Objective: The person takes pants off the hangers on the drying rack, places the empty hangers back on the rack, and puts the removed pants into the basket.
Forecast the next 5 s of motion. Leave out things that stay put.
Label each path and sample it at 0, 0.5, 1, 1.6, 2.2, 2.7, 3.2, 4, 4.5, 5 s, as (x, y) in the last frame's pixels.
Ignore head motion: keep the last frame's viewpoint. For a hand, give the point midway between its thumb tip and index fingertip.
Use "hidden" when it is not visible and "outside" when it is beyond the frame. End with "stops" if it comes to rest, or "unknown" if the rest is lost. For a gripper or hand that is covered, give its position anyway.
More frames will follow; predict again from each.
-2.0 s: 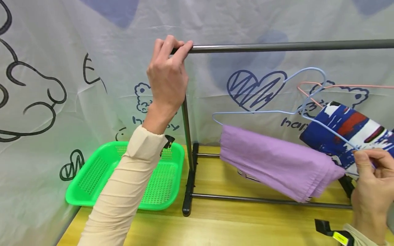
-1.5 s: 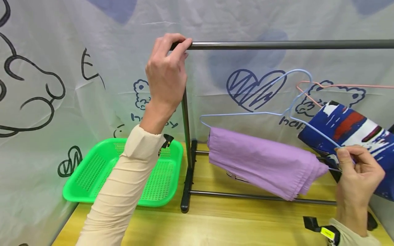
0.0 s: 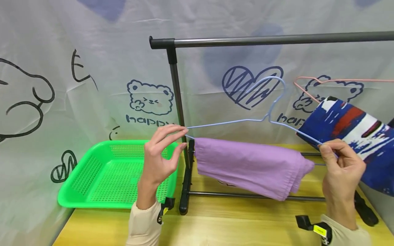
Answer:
purple folded pants: (252, 167) (248, 167) (247, 171) (248, 174) (243, 172) (242, 173) (240, 173) (239, 173) (239, 173) (233, 174)
light blue wire hanger: (267, 122) (261, 123) (253, 128) (246, 135) (240, 136) (242, 131) (236, 131) (232, 128) (221, 137) (217, 135)
left hand: (187, 137) (203, 148) (212, 153) (217, 157) (213, 157) (212, 155) (208, 152) (207, 151) (206, 150) (202, 150)
right hand: (314, 143) (308, 144) (304, 145) (304, 146) (297, 148) (295, 148) (292, 149) (290, 149) (283, 151) (274, 152)

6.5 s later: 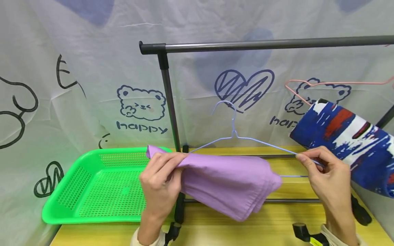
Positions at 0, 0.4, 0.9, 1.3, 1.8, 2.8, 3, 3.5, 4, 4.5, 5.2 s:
purple folded pants: (220, 182) (213, 178) (208, 175) (206, 175) (207, 175) (208, 175) (209, 175) (211, 177) (213, 178) stops
light blue wire hanger: (235, 138) (258, 127) (276, 114) (291, 98) (290, 90) (274, 96) (274, 97) (271, 93) stops
left hand: (181, 154) (177, 153) (174, 151) (174, 151) (174, 151) (176, 151) (177, 150) (178, 152) (179, 152) (181, 153) (188, 156)
right hand: (292, 154) (316, 153) (340, 152) (349, 149) (343, 147) (324, 142) (331, 142) (304, 149) (263, 152) (235, 167) (231, 173)

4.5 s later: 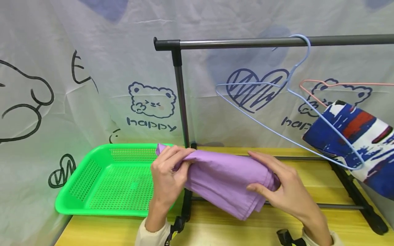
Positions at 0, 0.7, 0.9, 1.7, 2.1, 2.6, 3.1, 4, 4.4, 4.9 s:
purple folded pants: (223, 180) (222, 180) (223, 177) (218, 176) (208, 177) (187, 175) (150, 173) (121, 158) (125, 157) (129, 161)
left hand: (191, 151) (198, 154) (200, 154) (195, 164) (181, 166) (162, 166) (131, 166) (107, 156) (113, 155) (117, 160)
right hand: (245, 167) (241, 173) (243, 171) (239, 165) (228, 166) (212, 166) (178, 166) (145, 153) (142, 156) (141, 160)

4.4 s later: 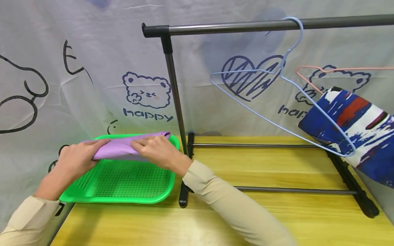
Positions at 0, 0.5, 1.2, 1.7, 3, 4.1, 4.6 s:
purple folded pants: (122, 148) (126, 152) (125, 168) (126, 174) (127, 178) (120, 187) (120, 187)
left hand: (110, 147) (115, 152) (116, 171) (120, 178) (126, 175) (150, 140) (167, 120)
right hand: (138, 147) (138, 151) (140, 170) (137, 186) (143, 182) (180, 160) (208, 154)

